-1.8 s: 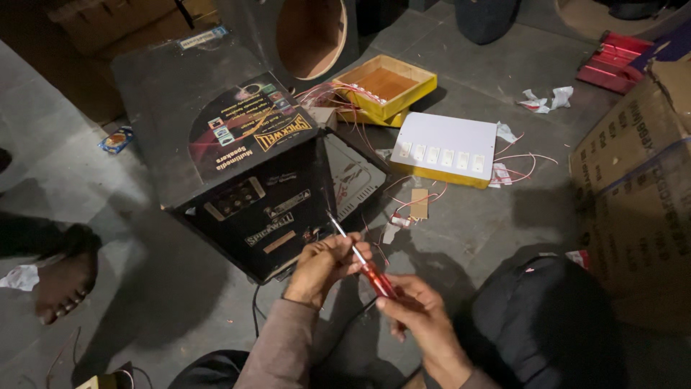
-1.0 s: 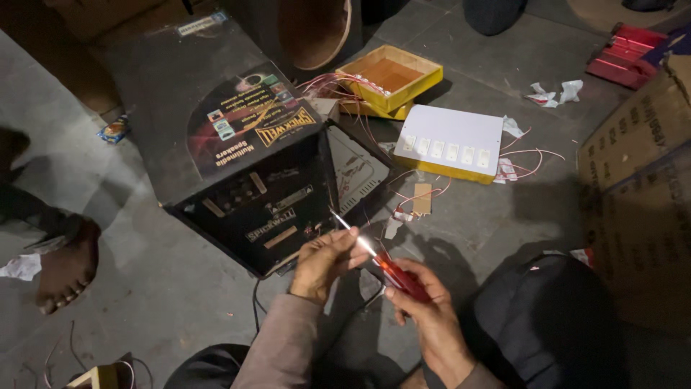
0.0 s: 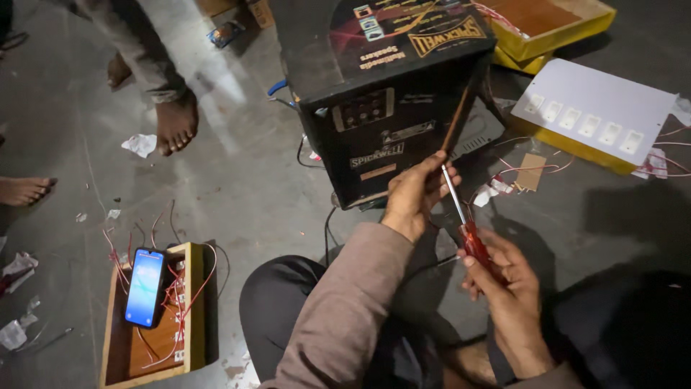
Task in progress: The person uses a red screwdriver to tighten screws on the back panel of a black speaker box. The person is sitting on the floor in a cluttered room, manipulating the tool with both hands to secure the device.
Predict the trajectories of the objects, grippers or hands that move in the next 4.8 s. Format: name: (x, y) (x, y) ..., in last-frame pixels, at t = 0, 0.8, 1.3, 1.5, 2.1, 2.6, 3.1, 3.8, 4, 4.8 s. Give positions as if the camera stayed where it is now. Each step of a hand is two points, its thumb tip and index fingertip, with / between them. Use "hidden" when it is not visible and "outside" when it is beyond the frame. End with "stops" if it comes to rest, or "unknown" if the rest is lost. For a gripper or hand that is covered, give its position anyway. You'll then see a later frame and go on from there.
red-handled screwdriver: (469, 230) (457, 246) (463, 248) (465, 248) (465, 247) (464, 247) (463, 248) (460, 247) (458, 247) (456, 230)
left hand: (439, 157)/(445, 156) (433, 154)/(447, 161) (426, 153)/(442, 161) (428, 157)/(448, 158) (431, 151)/(448, 157) (426, 155)/(442, 163) (427, 156)/(448, 162) (421, 156)/(438, 167) (423, 175)/(436, 184) (426, 183)/(436, 177)
right hand: (469, 261)/(477, 230) (454, 273)/(456, 250) (466, 268)/(455, 258) (468, 268)/(457, 258) (469, 268)/(457, 258) (467, 267)/(457, 252) (469, 268)/(458, 256) (463, 266)/(452, 259) (462, 266)/(451, 256) (466, 246)/(457, 227)

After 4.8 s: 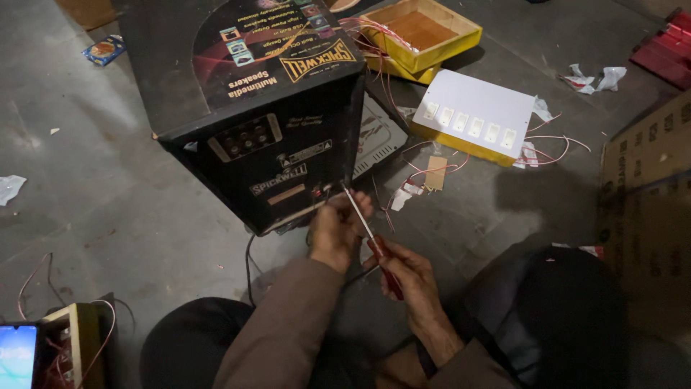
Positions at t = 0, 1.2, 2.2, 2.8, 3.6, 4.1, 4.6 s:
left hand: (344, 201)/(353, 193) (341, 191)/(349, 190) (346, 195)/(353, 189) (346, 191)/(354, 190) (338, 191)/(350, 188) stops
right hand: (386, 258)/(376, 240) (391, 242)/(367, 239) (371, 255)/(369, 239) (398, 244)/(361, 251) (379, 258)/(363, 247) (367, 261)/(377, 229) (397, 247)/(363, 248)

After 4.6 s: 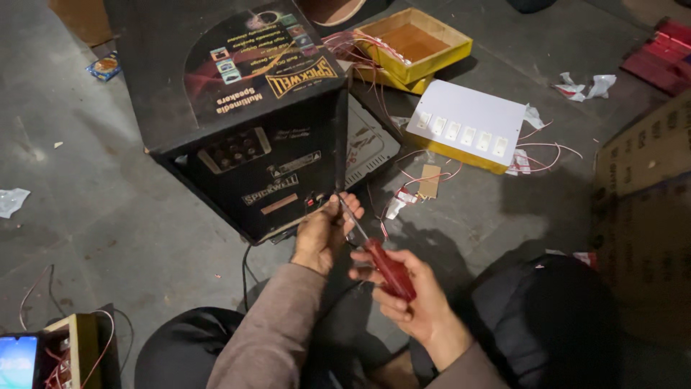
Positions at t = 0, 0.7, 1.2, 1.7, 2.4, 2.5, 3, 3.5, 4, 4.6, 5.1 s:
right hand: (391, 254)/(358, 255) (372, 261)/(377, 239) (392, 258)/(359, 253) (394, 258)/(374, 254) (383, 264)/(385, 239) (399, 253)/(380, 246) (401, 255)/(379, 253) (397, 255)/(362, 263) (397, 256)/(370, 252) (391, 268)/(375, 257) (385, 270)/(371, 258)

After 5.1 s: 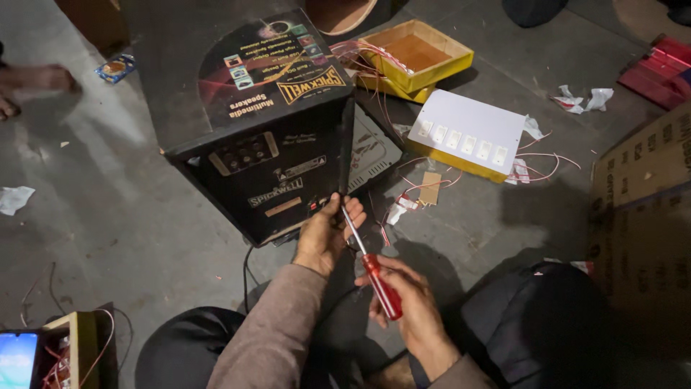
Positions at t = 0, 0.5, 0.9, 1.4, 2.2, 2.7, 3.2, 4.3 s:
red-handled screwdriver: (369, 260) (369, 262) (372, 256) (370, 260) (365, 278) (373, 274) (376, 273) (352, 268)
left hand: (334, 196)/(347, 197) (335, 197)/(346, 198) (335, 198)/(344, 198) (333, 200)/(344, 198) (340, 205)/(355, 205) (350, 200)/(353, 204) (342, 203)/(352, 204) (323, 238)/(334, 231)
right hand: (387, 273)/(373, 262) (385, 273)/(366, 264) (380, 274)/(385, 250) (384, 270)/(382, 263) (373, 292)/(360, 292) (382, 289)/(371, 281) (383, 289)/(373, 276) (360, 280)/(349, 292)

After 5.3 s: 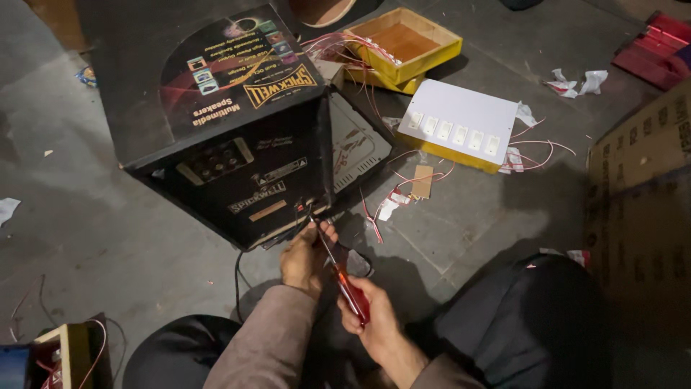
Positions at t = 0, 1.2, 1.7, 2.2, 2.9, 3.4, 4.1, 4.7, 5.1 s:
left hand: (310, 226)/(319, 223) (310, 226)/(317, 224) (309, 227)/(317, 223) (316, 226)/(320, 224) (311, 228)/(320, 218) (325, 223)/(327, 227) (316, 224)/(327, 230) (322, 229)/(325, 235) (335, 232)/(327, 245)
right hand: (356, 278)/(347, 295) (362, 271)/(346, 282) (352, 277)/(341, 287) (334, 283)/(345, 257) (354, 283)/(345, 278) (345, 297)/(352, 283) (348, 289)/(339, 293) (369, 275)/(349, 294) (342, 288)/(353, 279)

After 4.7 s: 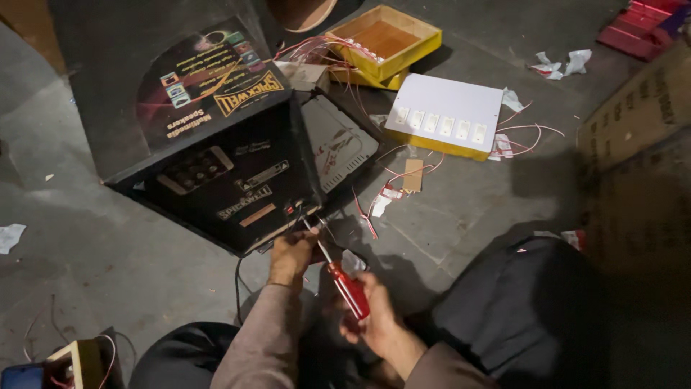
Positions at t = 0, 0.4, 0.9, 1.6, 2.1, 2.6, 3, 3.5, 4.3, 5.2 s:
red-handled screwdriver: (334, 268) (331, 268) (333, 266) (337, 266) (336, 270) (337, 270) (333, 272) (335, 274) (336, 275) (343, 283)
black speaker box: (194, 133) (195, 135) (195, 137) (193, 139) (200, 136) (207, 134) (207, 133) (209, 136) (213, 135) (220, 126)
left hand: (315, 230)/(319, 236) (327, 232)/(321, 245) (317, 227)/(318, 236) (315, 229)/(320, 234) (314, 230)/(321, 234) (321, 233)/(322, 237) (323, 233)/(323, 241) (314, 227)/(326, 234) (313, 229)/(320, 232) (313, 223)/(317, 221)
right hand: (364, 271)/(345, 292) (336, 286)/(347, 276) (345, 277)/(338, 291) (360, 276)/(350, 283) (358, 277)/(342, 289) (352, 278)/(343, 281) (346, 288)/(339, 289) (348, 286)/(339, 296) (352, 281)/(337, 291) (340, 304)/(347, 286)

